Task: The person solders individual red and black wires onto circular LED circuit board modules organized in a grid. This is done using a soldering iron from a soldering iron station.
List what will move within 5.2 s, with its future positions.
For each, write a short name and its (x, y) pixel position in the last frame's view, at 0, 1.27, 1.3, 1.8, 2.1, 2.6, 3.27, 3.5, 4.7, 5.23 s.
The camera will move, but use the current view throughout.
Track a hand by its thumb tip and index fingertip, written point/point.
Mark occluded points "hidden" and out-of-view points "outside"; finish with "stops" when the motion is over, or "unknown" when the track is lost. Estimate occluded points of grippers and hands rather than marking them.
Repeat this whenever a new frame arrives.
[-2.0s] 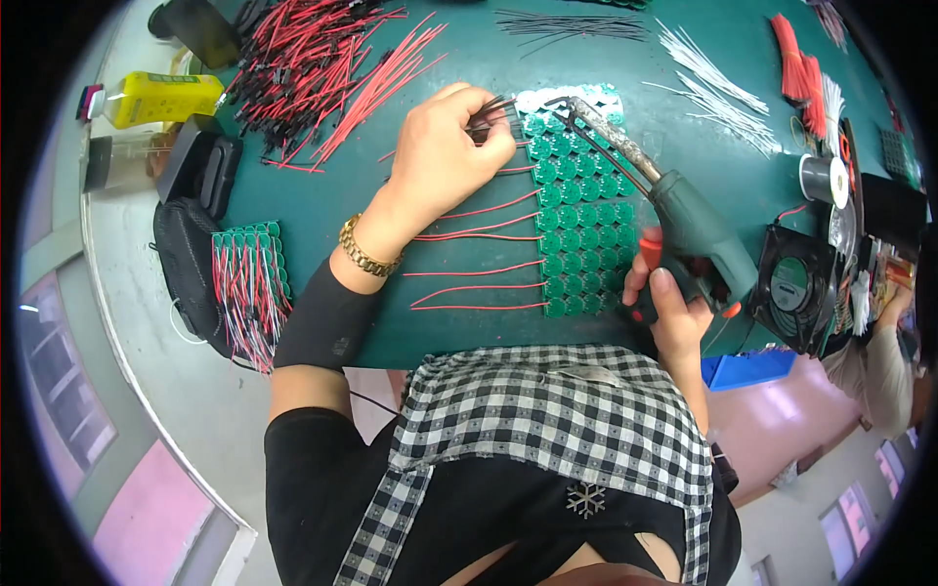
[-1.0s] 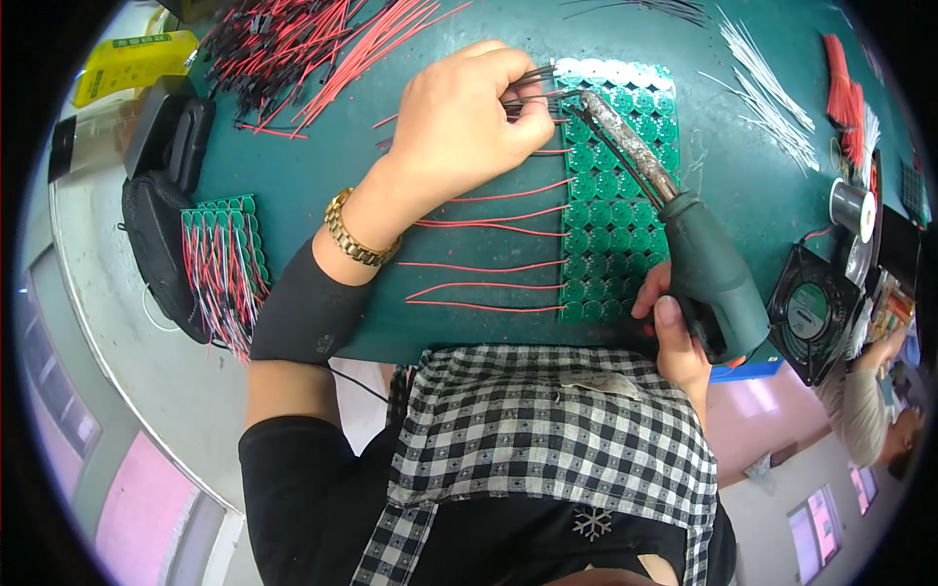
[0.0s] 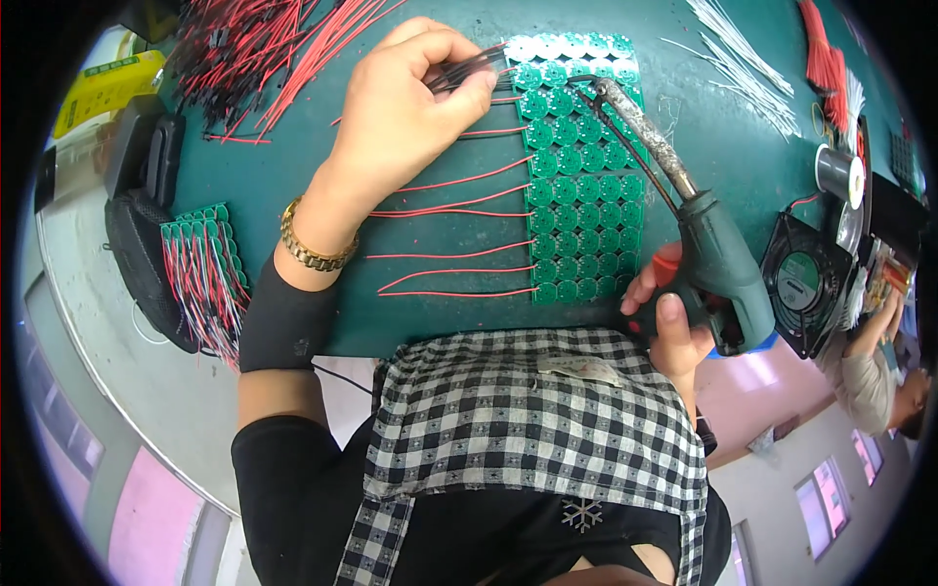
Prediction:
dark green soldering gun: (711, 237) (682, 252) (680, 251) (665, 252) (697, 253) (694, 260) (679, 270) (675, 271) (696, 288) (673, 275)
bunch of black wires: (463, 69) (485, 92) (484, 92) (489, 87) (488, 87) (495, 81) (507, 112) (502, 113) (493, 105) (503, 139)
left hand: (489, 80)/(473, 68) (496, 110)/(491, 94) (497, 109)/(491, 95) (489, 106)/(486, 94) (498, 105)/(492, 93) (498, 98)/(495, 83) (523, 119)/(515, 109) (518, 123)/(509, 112) (496, 112)/(499, 98) (510, 149)/(505, 132)
right hand: (658, 301)/(661, 247) (628, 308)/(634, 255) (624, 307)/(630, 258) (608, 303)/(610, 278) (641, 306)/(647, 247) (638, 318)/(646, 253) (630, 328)/(635, 271) (623, 329)/(631, 275) (645, 335)/(650, 278) (623, 329)/(625, 270)

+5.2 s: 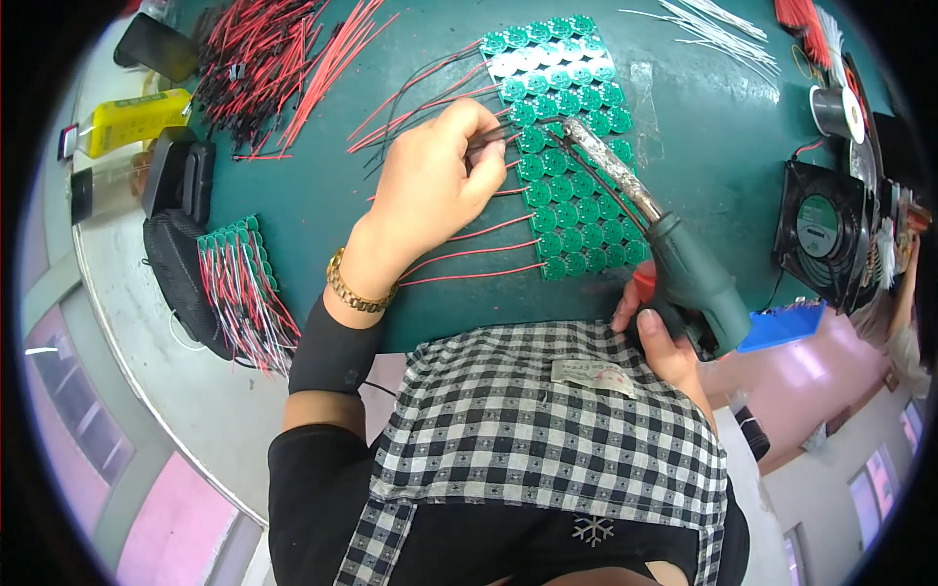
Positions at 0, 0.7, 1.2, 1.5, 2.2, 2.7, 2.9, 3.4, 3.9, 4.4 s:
dark green soldering gun: (684, 258) (662, 275) (678, 286) (671, 290) (663, 285) (653, 277) (657, 281) (676, 286) (665, 274) (650, 282)
bunch of black wires: (488, 139) (479, 150) (482, 148) (481, 154) (489, 176) (499, 176) (498, 175) (490, 168) (487, 141) (496, 165)
left hand: (497, 149)/(489, 132) (492, 161)/(484, 157) (488, 159)/(482, 153) (487, 158)/(479, 155) (493, 186)/(485, 180) (494, 180)/(490, 171) (496, 182)/(490, 176) (492, 175)/(485, 172) (498, 143)/(484, 140) (508, 173)/(501, 169)
right hand: (634, 320)/(636, 258) (616, 321)/(616, 310) (630, 335)/(634, 286) (625, 339)/(632, 283) (619, 333)/(622, 300) (615, 324)/(615, 315) (612, 332)/(614, 303) (637, 336)/(636, 287) (625, 323)/(626, 280) (609, 323)/(611, 308)

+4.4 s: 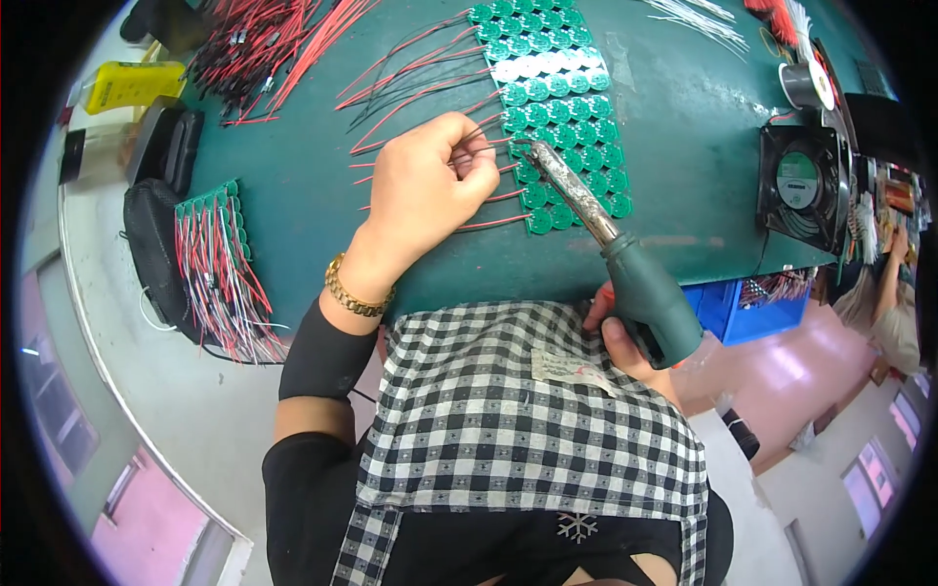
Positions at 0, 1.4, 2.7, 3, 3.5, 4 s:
dark green soldering gun: (639, 278) (707, 299) (669, 310) (678, 318) (689, 316) (664, 320)
bunch of black wires: (472, 148) (434, 116) (442, 165) (431, 166) (420, 136) (449, 183)
left hand: (486, 157)/(478, 152) (452, 150)/(438, 142) (453, 178)/(439, 169) (442, 176)/(429, 167) (431, 141)/(428, 125) (463, 184)/(455, 179)
right hand: (594, 319)/(596, 305) (648, 346)/(660, 284) (618, 358)/(614, 318) (621, 367)/(620, 306) (635, 355)/(631, 310) (609, 356)/(610, 335)

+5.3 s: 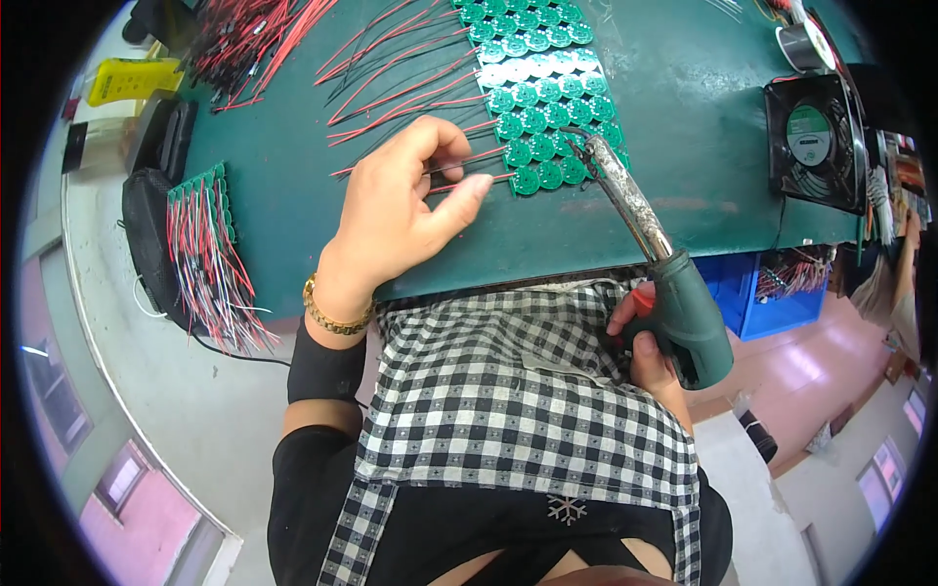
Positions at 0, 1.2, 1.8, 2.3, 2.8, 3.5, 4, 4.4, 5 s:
dark green soldering gun: (686, 294) (681, 311) (759, 272) (821, 271) (827, 267) (811, 274) (825, 279) (812, 288) (746, 136)
bunch of white wires: outside outside outside outside hidden hidden hidden outside (370, 19)
left hand: (471, 178)/(452, 166) (463, 207)/(449, 206) (465, 206)/(449, 206) outside unknown
right hand: (633, 345)/(637, 275) (634, 357)/(621, 319) (721, 313)/(710, 261) (787, 303)/(781, 255) (798, 298)/(795, 249) (775, 309)/(775, 259) (792, 311)/(787, 261) (768, 336)/(769, 275) (696, 237)/(673, 151)

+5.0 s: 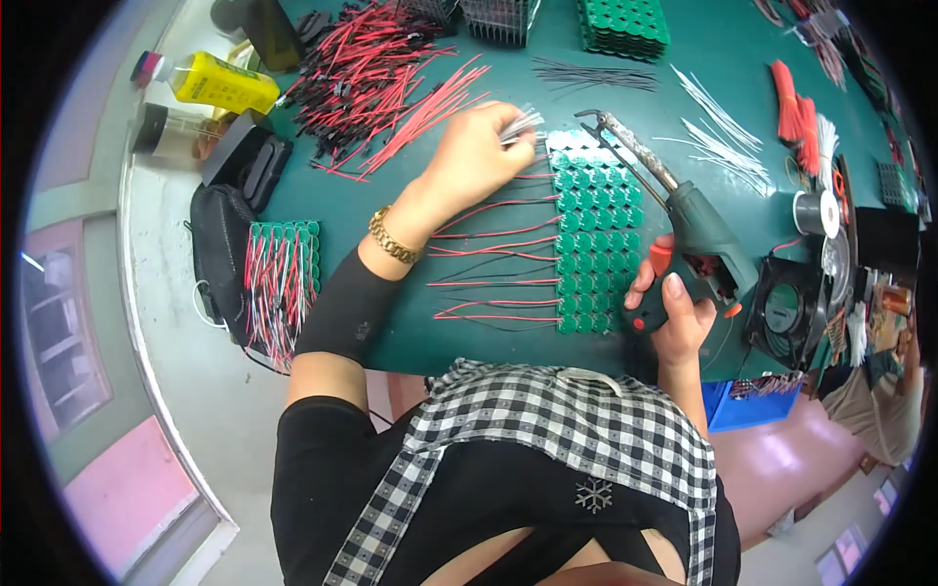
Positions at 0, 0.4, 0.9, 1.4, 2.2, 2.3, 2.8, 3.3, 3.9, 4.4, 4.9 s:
dark green soldering gun: (699, 227) (650, 245) (645, 237) (666, 245) (662, 262) (657, 262) (648, 263) (672, 260) (650, 232) stops
bunch of white wires: (517, 126) (505, 138) (517, 133) (514, 140) (521, 154) (528, 157) (527, 162) (527, 163) (525, 145) stops
left hand: (529, 138)/(519, 131) (517, 147)/(507, 141) (526, 145)/(514, 140) (523, 151)/(511, 145) (533, 163)/(529, 154) (535, 167)/(531, 157) (536, 170)/(530, 162) (534, 170)/(530, 162) (531, 155)/(521, 147) stops
right hand: (668, 278)/(661, 237) (619, 292)/(619, 257) (615, 282)/(614, 267) (627, 292)/(628, 257) (630, 308)/(630, 271) (625, 306)/(627, 271) (612, 309)/(612, 290) (641, 308)/(641, 271) (622, 283)/(619, 249) stops

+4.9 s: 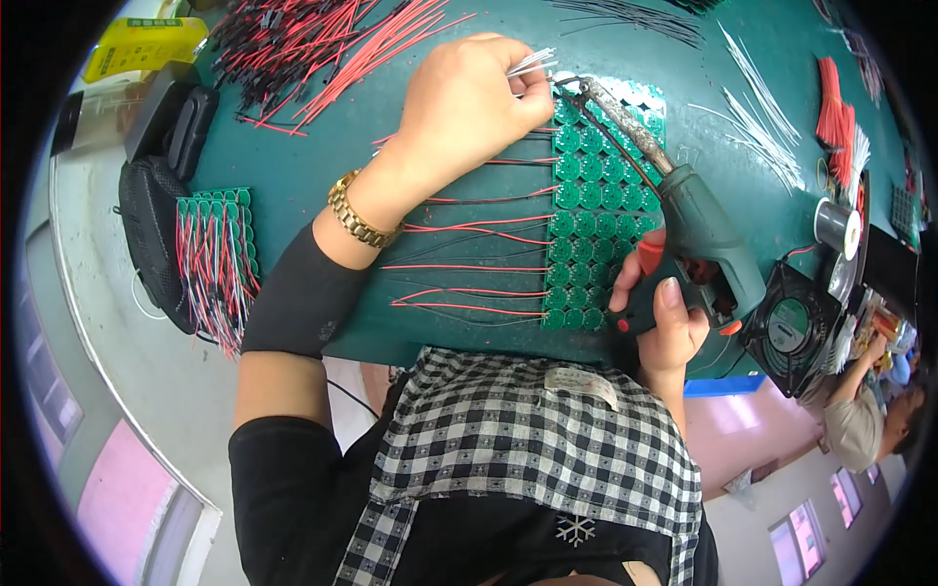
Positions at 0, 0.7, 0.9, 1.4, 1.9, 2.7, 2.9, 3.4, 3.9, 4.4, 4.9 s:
dark green soldering gun: (698, 214) (751, 245) (751, 242) (751, 239) (721, 253) (678, 276) (671, 273) (663, 272) (682, 279) (692, 278) (665, 291)
green circuit board panel with red leads: (605, 202) (605, 202) (605, 202) (600, 195) (624, 191) (598, 197) stops
bunch of white wires: (529, 64) (525, 64) (524, 63) (517, 59) (521, 78) (514, 116) (513, 119) (509, 122) (507, 124) (513, 130) (511, 147)
left hand: (536, 87)/(528, 79) (534, 85)/(525, 79) (534, 84)/(525, 77) (533, 78)/(522, 72) (525, 89)/(517, 68) (528, 133)/(517, 120) (527, 134)/(514, 120) (522, 137)/(512, 124) (519, 137)/(509, 124) (524, 146)/(532, 128) (521, 163)/(515, 147)
right hand: (661, 281)/(649, 232) (722, 309)/(698, 251) (723, 306)/(699, 252) (725, 291)/(700, 243) (690, 308)/(679, 258) (632, 331)/(634, 274) (626, 327)/(626, 285) (615, 328)/(613, 298) (636, 337)/(637, 279) (651, 336)/(648, 278) (624, 341)/(626, 301)

